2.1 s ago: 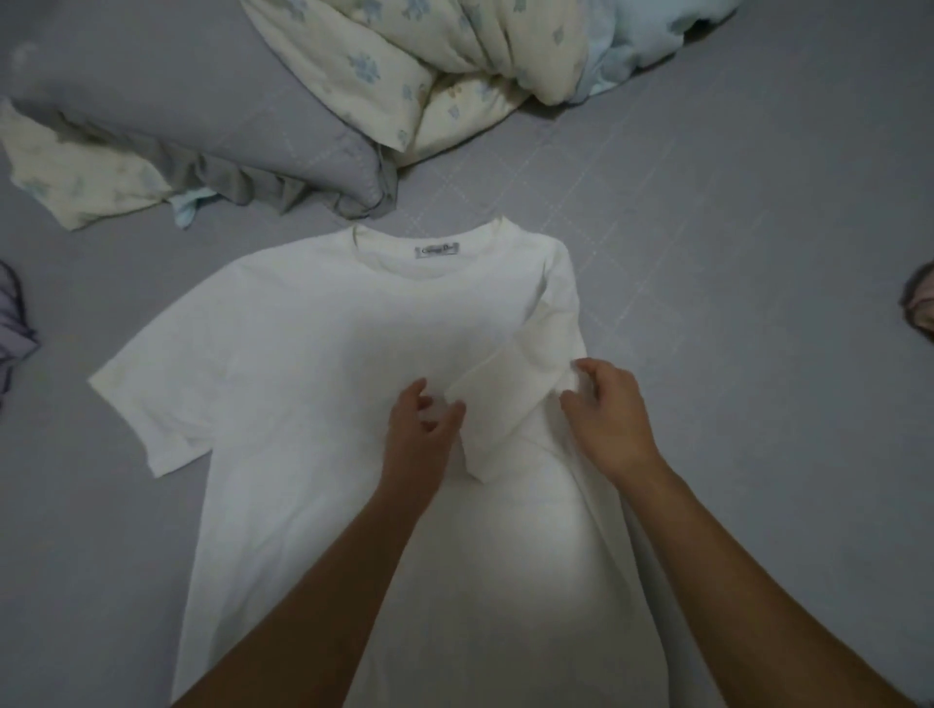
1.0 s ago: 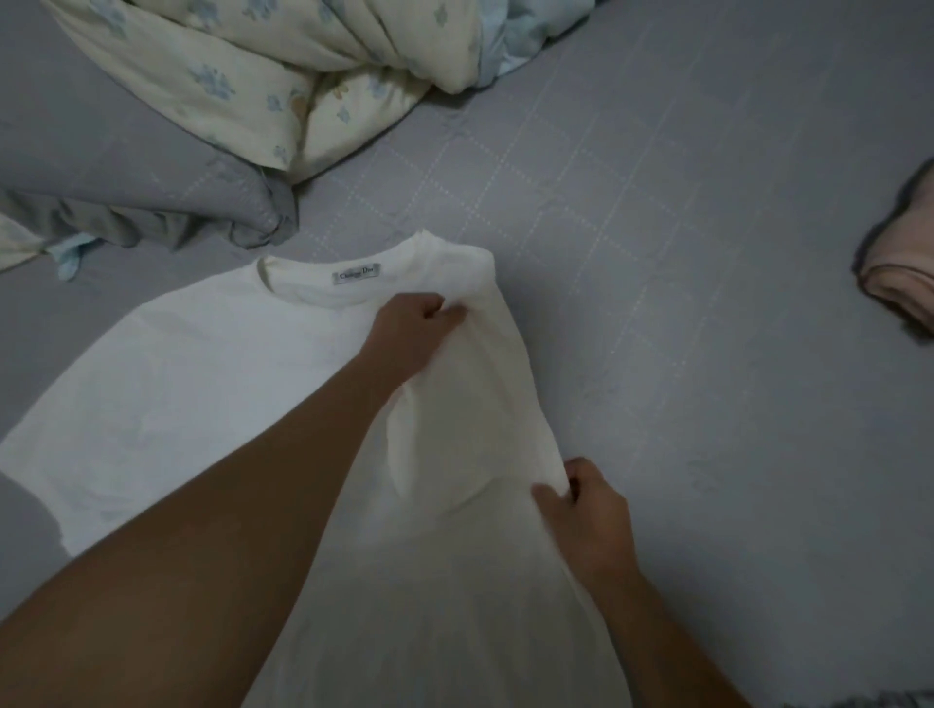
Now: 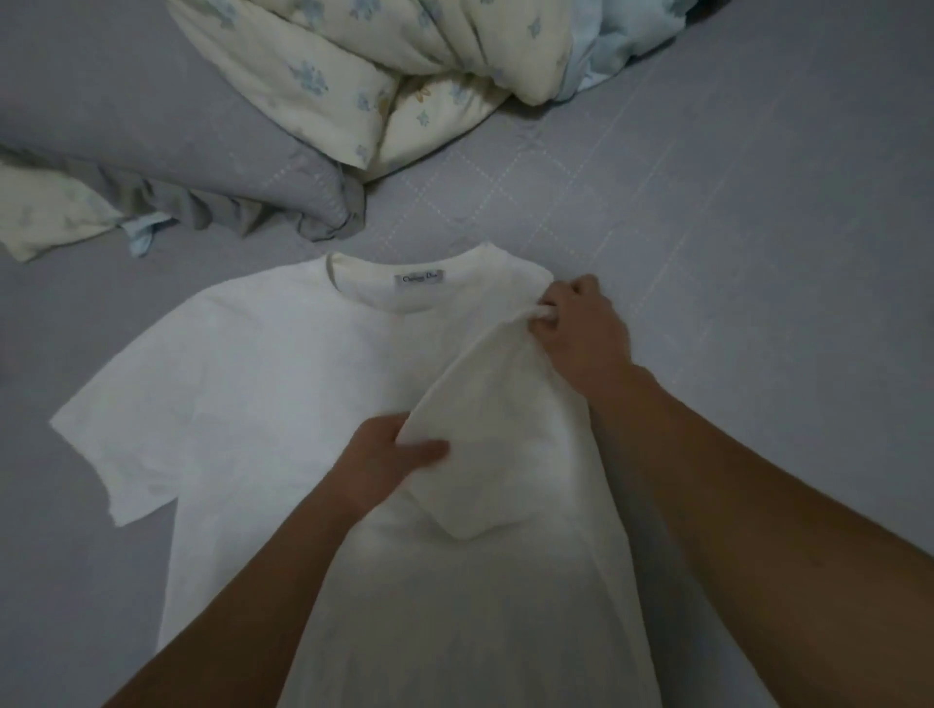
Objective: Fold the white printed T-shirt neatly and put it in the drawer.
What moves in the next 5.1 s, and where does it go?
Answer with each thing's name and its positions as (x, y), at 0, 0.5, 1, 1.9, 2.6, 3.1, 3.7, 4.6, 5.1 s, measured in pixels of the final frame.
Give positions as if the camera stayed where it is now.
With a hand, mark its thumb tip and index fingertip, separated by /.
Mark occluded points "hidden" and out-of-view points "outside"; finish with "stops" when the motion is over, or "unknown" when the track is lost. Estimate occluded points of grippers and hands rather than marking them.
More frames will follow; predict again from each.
white printed T-shirt: (401, 518) (383, 515) (376, 522) (361, 529) (276, 561) (352, 545) (375, 529) (407, 517) (401, 525)
left hand: (452, 448)/(445, 438) (438, 425)/(436, 373) (490, 448)/(483, 387) (103, 422)/(61, 401) (212, 433)/(225, 412) (233, 540)/(205, 540) (220, 604)/(194, 610) (359, 513)/(356, 448) (250, 585)/(235, 596)
right hand: (535, 317)/(547, 304) (500, 397)/(521, 334) (552, 617)/(568, 556) (196, 514)/(216, 454) (287, 471)/(291, 468) (394, 432)/(387, 439) (321, 471)/(366, 411) (383, 452)/(403, 396) (282, 316)/(298, 309)

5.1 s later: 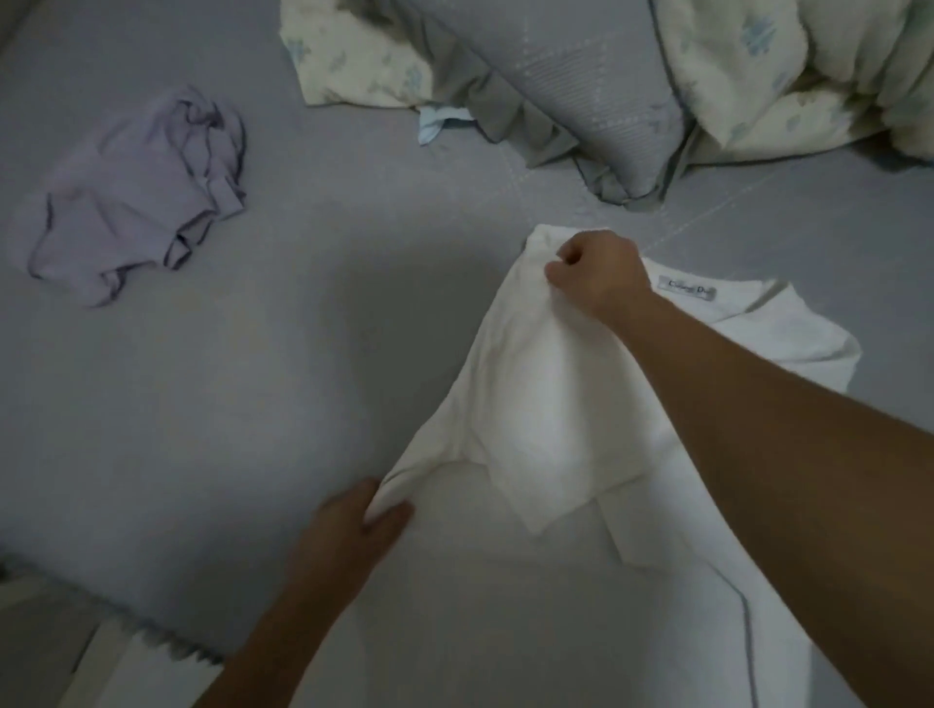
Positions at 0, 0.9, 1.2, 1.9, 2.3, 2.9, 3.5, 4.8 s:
white printed T-shirt: (598, 526) (587, 547) (548, 574) (542, 613) (575, 578) (585, 555) (608, 580) (581, 597)
left hand: (407, 508)/(388, 511) (308, 646)/(292, 651) outside outside outside/(326, 707) (352, 707)/(346, 684) outside outside
right hand: (550, 263)/(559, 262) (458, 422)/(442, 414) (464, 411)/(442, 389) (459, 491)/(450, 452) (409, 613)/(415, 547) outside outside outside

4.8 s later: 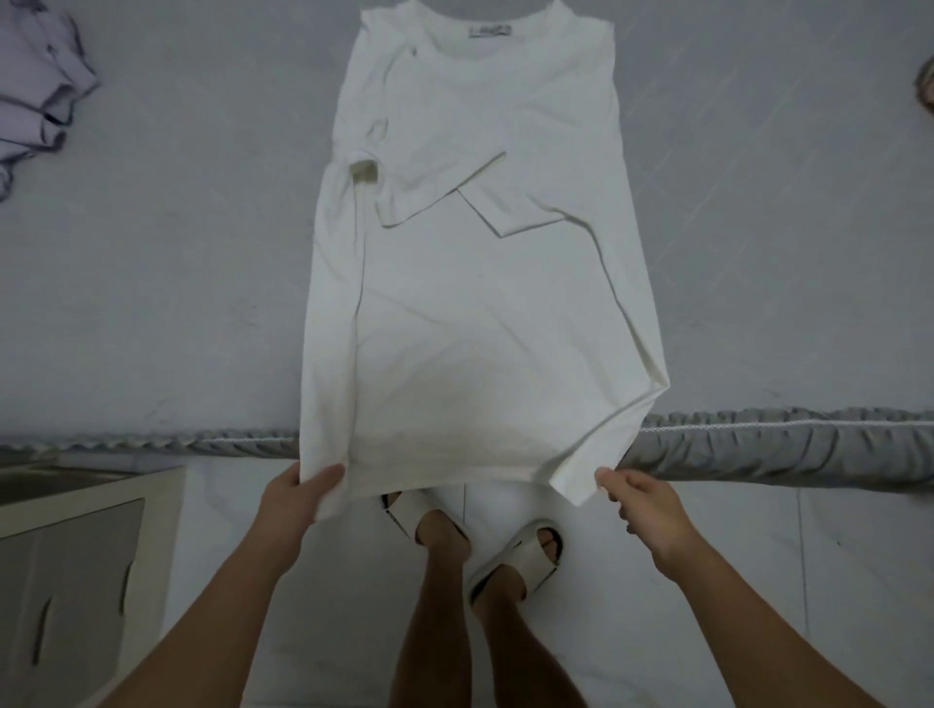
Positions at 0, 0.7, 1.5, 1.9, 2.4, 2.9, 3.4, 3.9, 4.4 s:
white printed T-shirt: (479, 263) (483, 273) (481, 173) (482, 178) (477, 95) (486, 116) (487, 119) (488, 131) (488, 119)
left hand: (338, 468)/(330, 461) (323, 485)/(308, 468) (268, 258)/(305, 219) (344, 213)/(308, 198) (281, 48)/(300, 51) (334, 40)/(332, 71) (330, 63)/(318, 64) (420, 85)/(413, 51) (480, 73)/(482, 39)
right hand: (598, 473)/(606, 499) (604, 482)/(609, 480) (652, 210)/(650, 213) (628, 177)/(629, 190) (672, 71)/(646, 64) (635, 46)/(633, 80) (644, 85)/(644, 93) (548, 99)/(576, 52) (501, 103)/(523, 56)

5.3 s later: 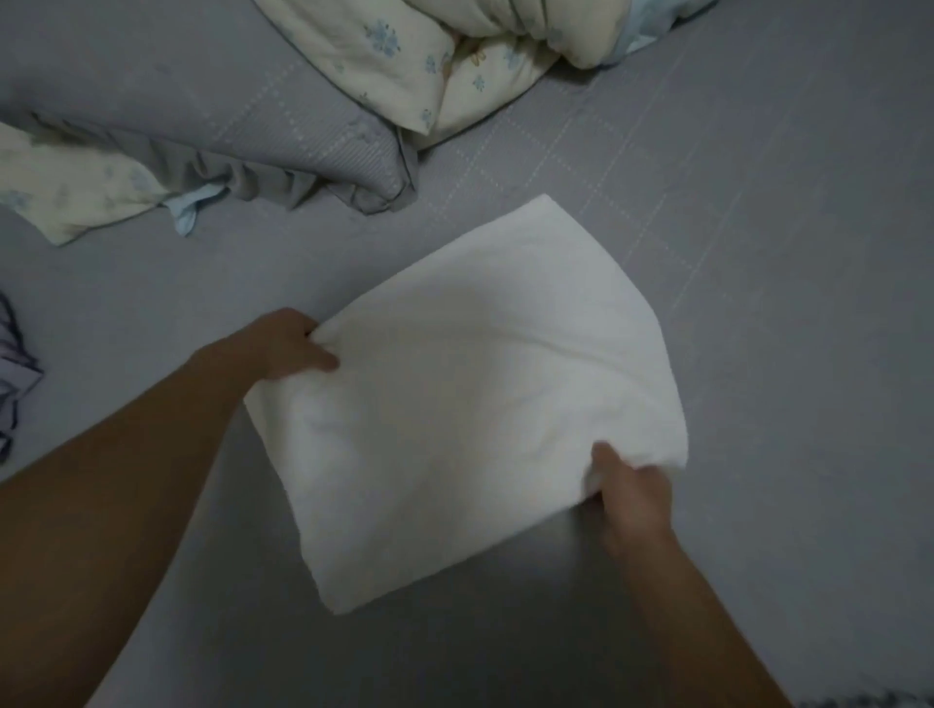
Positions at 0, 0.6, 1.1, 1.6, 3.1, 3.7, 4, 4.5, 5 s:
white printed T-shirt: (470, 397) (496, 461) (500, 481) (508, 507) (502, 453) (517, 431) (508, 430) (505, 413) (507, 415)
left hand: (339, 363)/(321, 353) (406, 592)/(396, 599) (376, 658)/(361, 642) (423, 690)/(414, 664) (444, 469)/(428, 458) (445, 388)/(427, 384) (427, 407)/(409, 403) (401, 348)/(388, 347) (384, 357)/(380, 365)
right hand: (594, 446)/(599, 453) (608, 543)/(609, 533) (627, 650)/(623, 622) (642, 662)/(635, 650) (611, 430)/(607, 412) (618, 383)/(629, 371) (620, 395)/(631, 398) (609, 333)/(622, 324) (632, 332)/(629, 368)

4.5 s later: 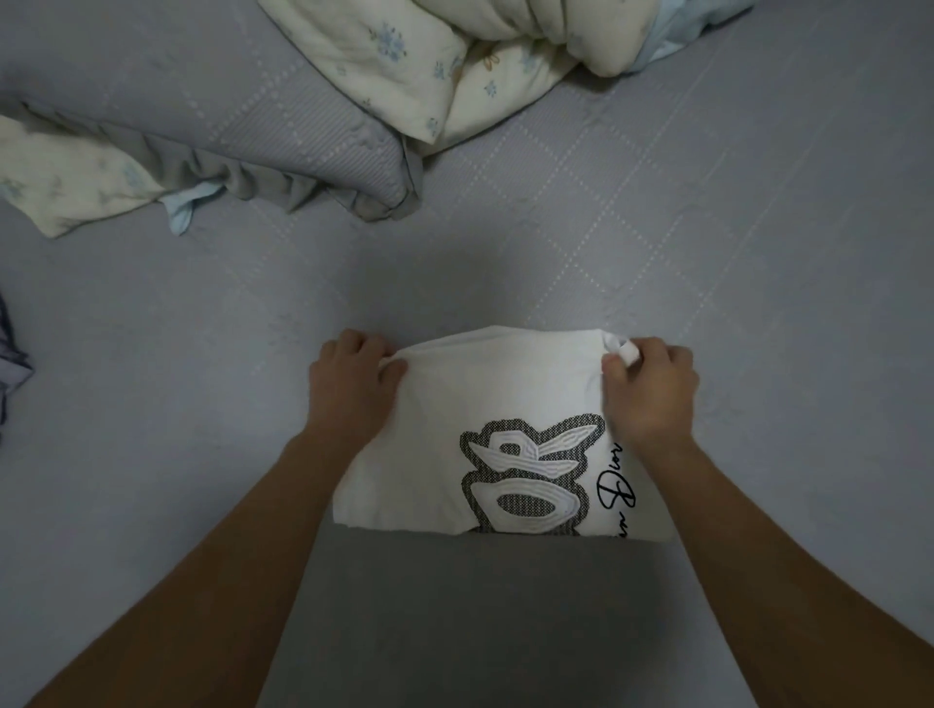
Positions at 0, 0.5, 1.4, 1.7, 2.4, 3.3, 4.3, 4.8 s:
white printed T-shirt: (499, 435) (501, 439) (502, 442) (494, 433) (499, 530) (505, 607) (511, 679) (509, 619)
left hand: (396, 362)/(384, 359) (378, 372)/(374, 378) (483, 390)/(490, 335) (454, 382)/(435, 328) (431, 602)/(427, 597) outside/(468, 683) outside (471, 654)/(434, 571)
right hand: (612, 359)/(627, 349) (637, 361)/(631, 398) (565, 419)/(593, 353) (588, 423)/(610, 364) (554, 571)/(561, 558) outside outside (578, 589)/(578, 577)

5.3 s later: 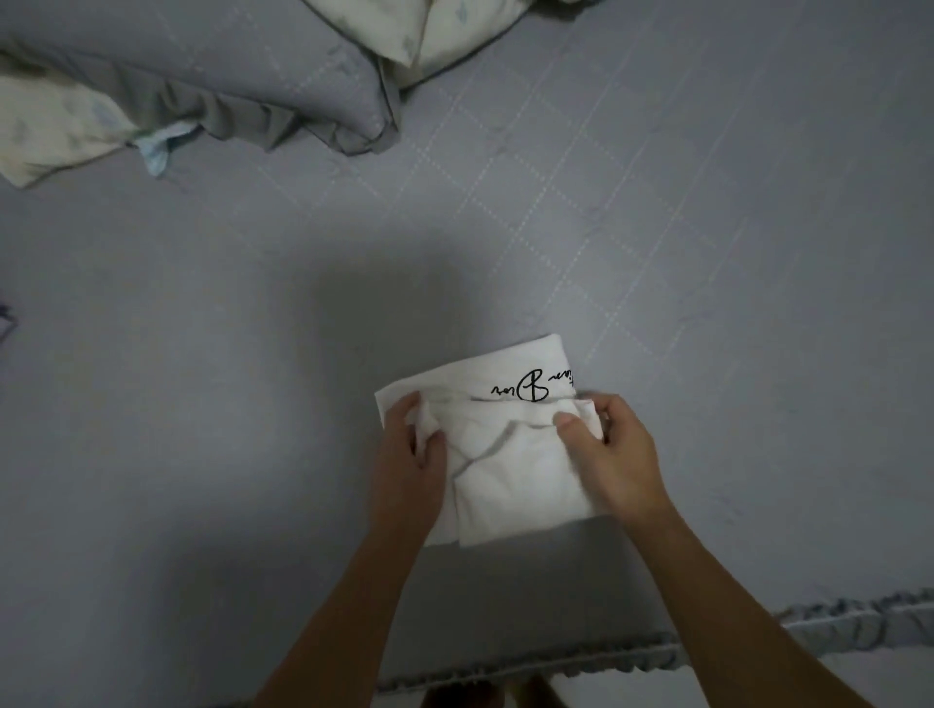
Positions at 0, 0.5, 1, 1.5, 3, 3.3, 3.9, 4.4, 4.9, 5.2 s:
white printed T-shirt: (493, 445) (501, 468) (556, 506) (528, 481) (535, 485) (522, 497) (513, 491) (501, 485) (501, 474) (503, 468)
left hand: (436, 436)/(423, 402) (539, 422)/(571, 441) (491, 447)/(523, 436) (496, 563)/(481, 528) (455, 492)/(450, 458) (438, 508)/(440, 482) (471, 474)/(420, 454) (425, 466)/(416, 466) (515, 473)/(505, 424) (513, 477)/(493, 424)
right hand: (560, 418)/(571, 405) (579, 536)/(570, 515) (650, 588)/(619, 568) (604, 474)/(606, 468) (599, 520)/(599, 484) (596, 441)/(594, 456) (557, 445)/(565, 420) (559, 416)/(545, 400) (557, 406)/(553, 388) (562, 398)/(561, 369)

